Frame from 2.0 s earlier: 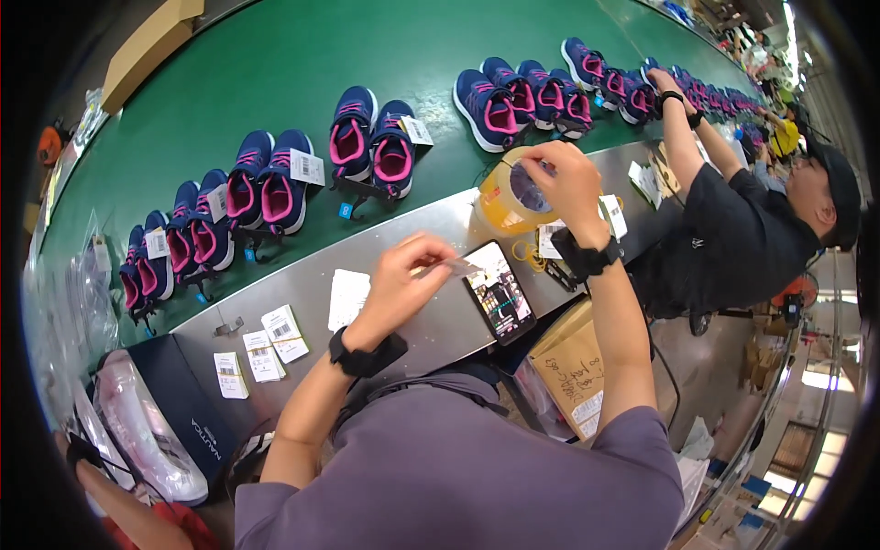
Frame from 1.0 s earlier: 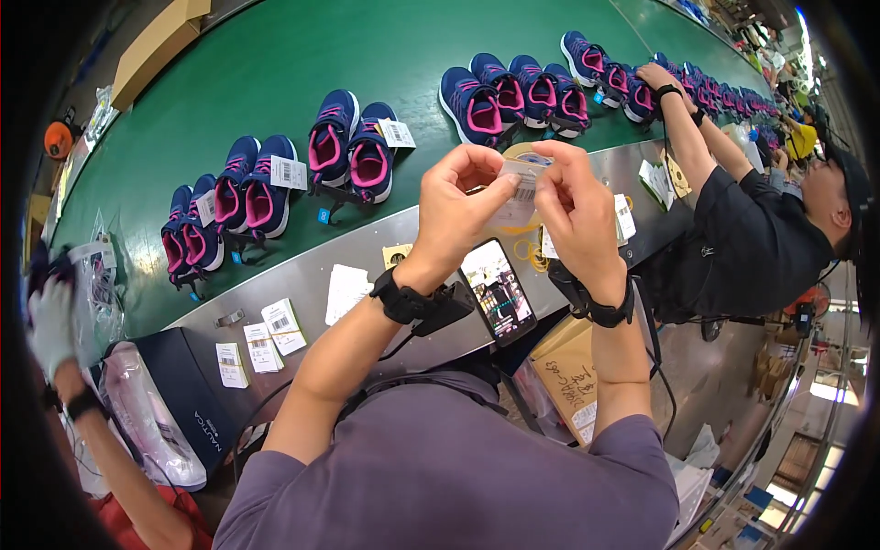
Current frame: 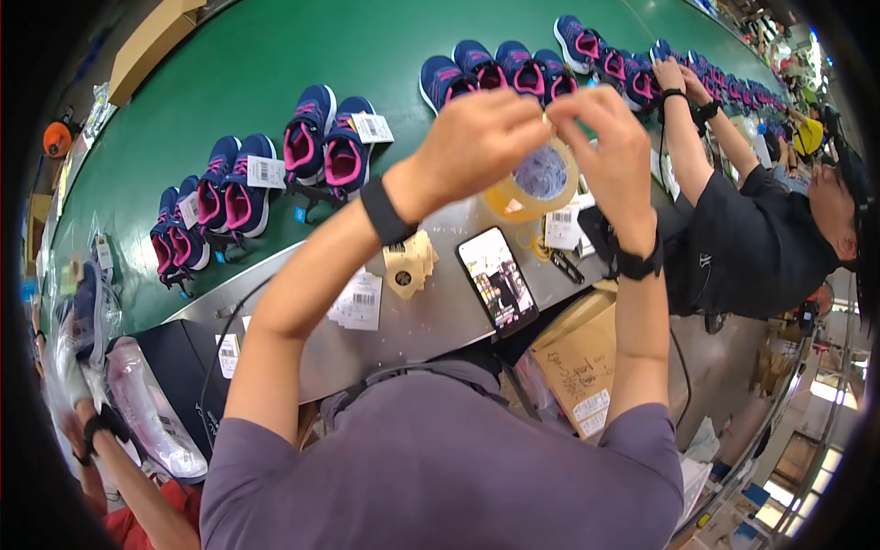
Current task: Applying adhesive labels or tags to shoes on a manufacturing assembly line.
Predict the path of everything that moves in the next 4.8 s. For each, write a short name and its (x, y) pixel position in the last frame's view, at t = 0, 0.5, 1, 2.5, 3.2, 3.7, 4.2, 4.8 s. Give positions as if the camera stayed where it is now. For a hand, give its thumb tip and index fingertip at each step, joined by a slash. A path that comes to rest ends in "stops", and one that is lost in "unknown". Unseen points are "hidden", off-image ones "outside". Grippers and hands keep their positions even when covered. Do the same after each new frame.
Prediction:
white barcode tag with brown card: (546, 120) (588, 121) (518, 93) hidden (357, 91) (369, 87) (376, 88) (353, 109)
pair of navy and pink sneakers: (461, 77) (444, 92) (410, 96) (344, 116) (314, 152) stops
left hand: (537, 148)/(537, 136) (480, 113)/(469, 101) (431, 118)/(422, 108) (324, 55)/(325, 52) (286, 65)/(290, 62) (321, 61)/(317, 59) (353, 69)/(349, 63) (299, 215)/(295, 219)
right hand: (561, 116)/(563, 111) (570, 86)/(566, 81) (474, 50)/(475, 53) (337, 46)/(339, 41) (290, 56)/(293, 55) (322, 53)/(324, 53) (353, 67)/(355, 56) (362, 233)/(364, 226)

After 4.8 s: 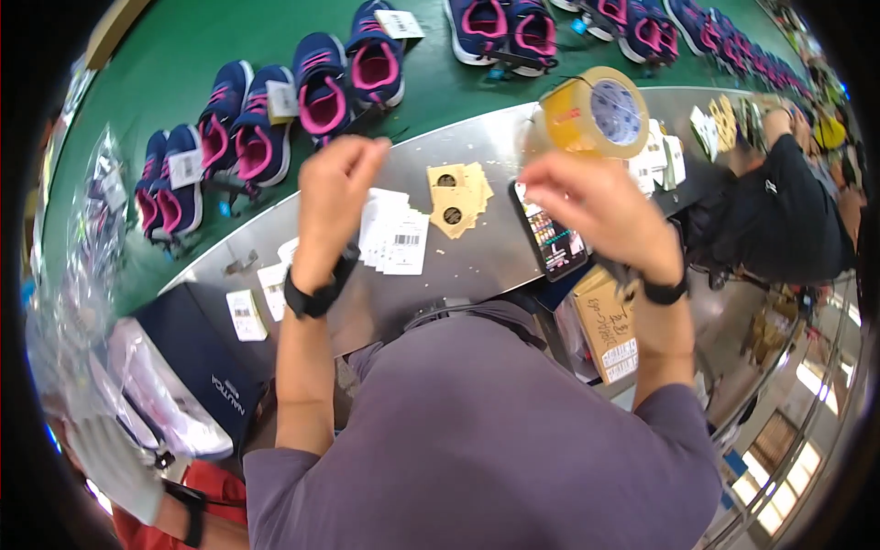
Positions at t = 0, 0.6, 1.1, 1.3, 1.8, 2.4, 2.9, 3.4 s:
white barcode tag with brown card: (404, 242) (430, 286) (532, 289) (568, 290) (624, 262) (671, 246) (686, 238) (786, 292)
left hand: (387, 151)/(376, 158) (411, 265)/(390, 268) (504, 278)/(504, 269) (536, 275)/(530, 265) (598, 242)/(589, 222) (646, 230)/(641, 216) (664, 222)/(660, 209) (766, 274)/(770, 266)
right hand: (534, 190)/(532, 178) (489, 257)/(506, 250) (556, 264)/(549, 255) (575, 272)/(560, 261) (702, 160)/(707, 141) (727, 150)/(725, 136) (795, 153)/(789, 142) (773, 230)/(777, 222)

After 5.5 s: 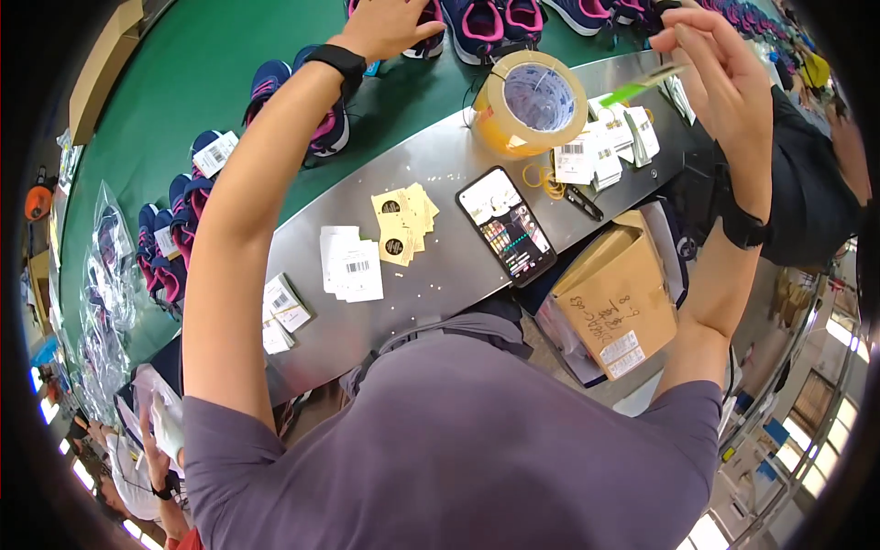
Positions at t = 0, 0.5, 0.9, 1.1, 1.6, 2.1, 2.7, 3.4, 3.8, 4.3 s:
white barcode tag with brown card: (639, 85) (602, 28) outside outside outside hidden hidden (318, 38) (319, 46) (315, 50)
pair of navy and pink sneakers: (410, 30) (368, 7) (334, 7) (323, 13) (290, 62) (281, 78) (280, 76) (266, 81) (251, 111) (251, 111)
left hand: (435, 18)/outside (431, 32)/(429, 5) (358, 20)/outside (332, 44)/(311, 23) (247, 36)/(245, 32) (240, 60)/(245, 56) (227, 51)/(232, 50) (213, 42)/(219, 35) (182, 69)/(192, 60) (178, 87)/(185, 75)
right hand: (676, 17)/(665, 16) outside outside outside outside (258, 37)/(256, 40) (250, 35)/(253, 36) (228, 25)/(225, 16) (190, 55)/(193, 53) (181, 76)/(188, 67)

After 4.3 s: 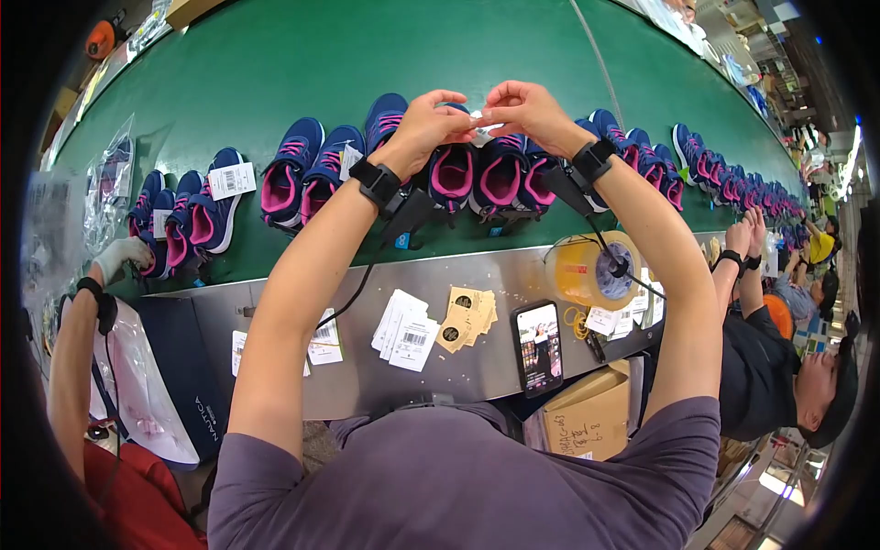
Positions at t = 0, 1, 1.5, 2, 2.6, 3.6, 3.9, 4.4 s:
white barcode tag with brown card: (484, 131) (466, 123) (472, 114) stops
white barcode tag with brown card: hidden hidden (439, 332) (439, 332) (444, 329) (540, 327) (538, 324) (574, 320)
left hand: (475, 116)/(465, 101) (504, 151)/(500, 121) (557, 378)/(567, 370) (515, 369)/(500, 360) (530, 362)/(522, 357) (638, 354)/(635, 341) (639, 344)/(637, 330) (673, 345)/(672, 334)
right hand: (486, 110)/(485, 103) (523, 151)/(523, 136) (656, 379)/(655, 374) (543, 377)/(556, 362) (591, 367)/(590, 358) (718, 274)/(718, 266) (736, 278)/(734, 272) (750, 345)/(752, 339)

